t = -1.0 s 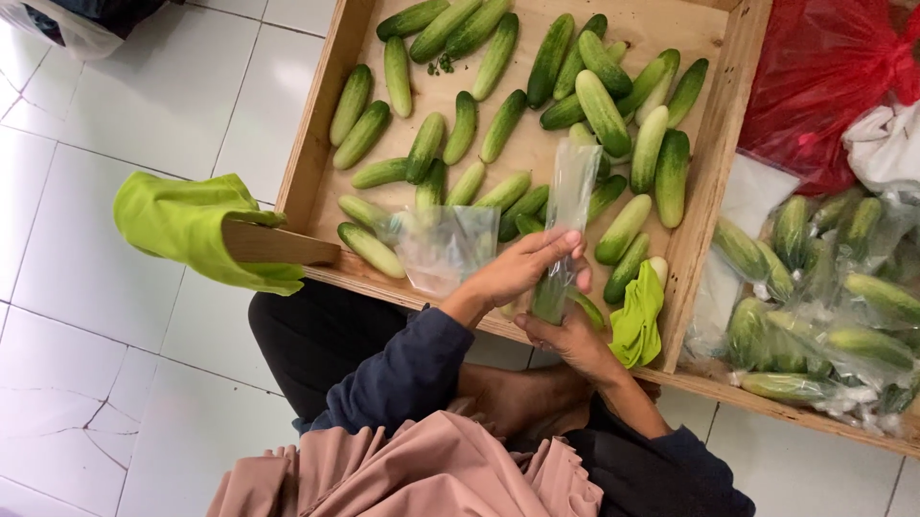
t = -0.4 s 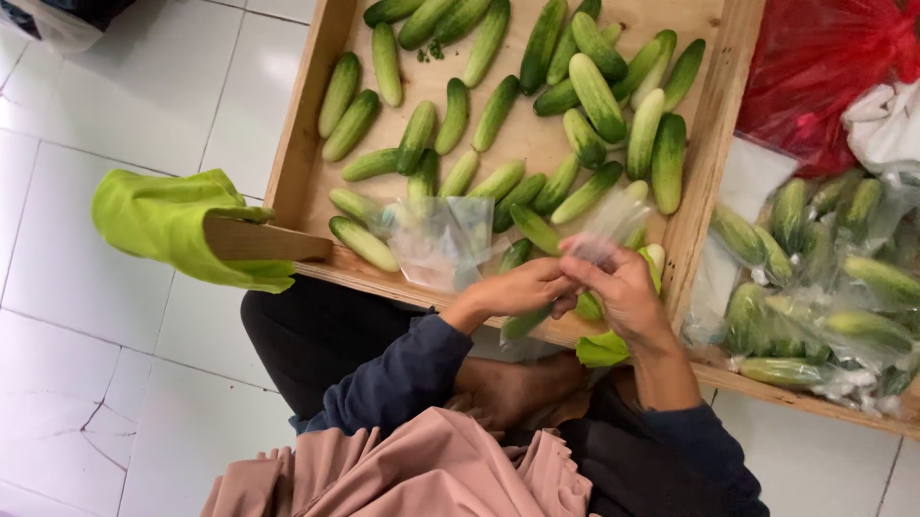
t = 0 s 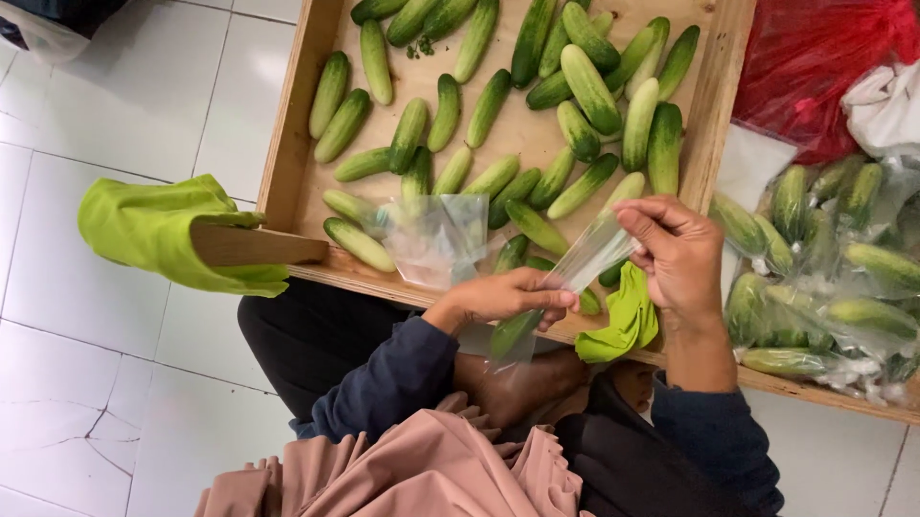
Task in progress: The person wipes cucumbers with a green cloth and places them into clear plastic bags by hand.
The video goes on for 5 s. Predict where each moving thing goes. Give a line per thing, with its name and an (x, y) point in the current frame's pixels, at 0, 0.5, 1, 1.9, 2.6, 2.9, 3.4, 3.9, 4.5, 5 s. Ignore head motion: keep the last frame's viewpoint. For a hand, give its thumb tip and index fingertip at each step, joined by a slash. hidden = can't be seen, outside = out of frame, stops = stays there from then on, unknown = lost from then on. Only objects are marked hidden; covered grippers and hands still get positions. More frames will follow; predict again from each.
cucumber in clear plastic bag: (522, 323) (519, 322) (523, 318) (497, 314) (500, 306) (500, 301) (500, 305) (521, 284) (522, 256) (545, 274)
left hand: (576, 303)/(559, 321) (573, 293)/(566, 312) (565, 283)/(565, 311) (550, 292)/(545, 309) (557, 274)/(541, 298) (550, 265)/(537, 291) (561, 277)/(544, 301) (567, 270)/(574, 271) (556, 241)/(570, 226) (561, 245)/(559, 243)
right hand: (625, 206)/(623, 203) (560, 271)/(552, 261) (638, 227)/(635, 226) (631, 224)/(634, 223) (592, 255)/(597, 249) (656, 218)/(654, 214) (571, 277)/(549, 253) (584, 260)/(576, 253) (566, 243)/(559, 235) (566, 258)/(567, 242)

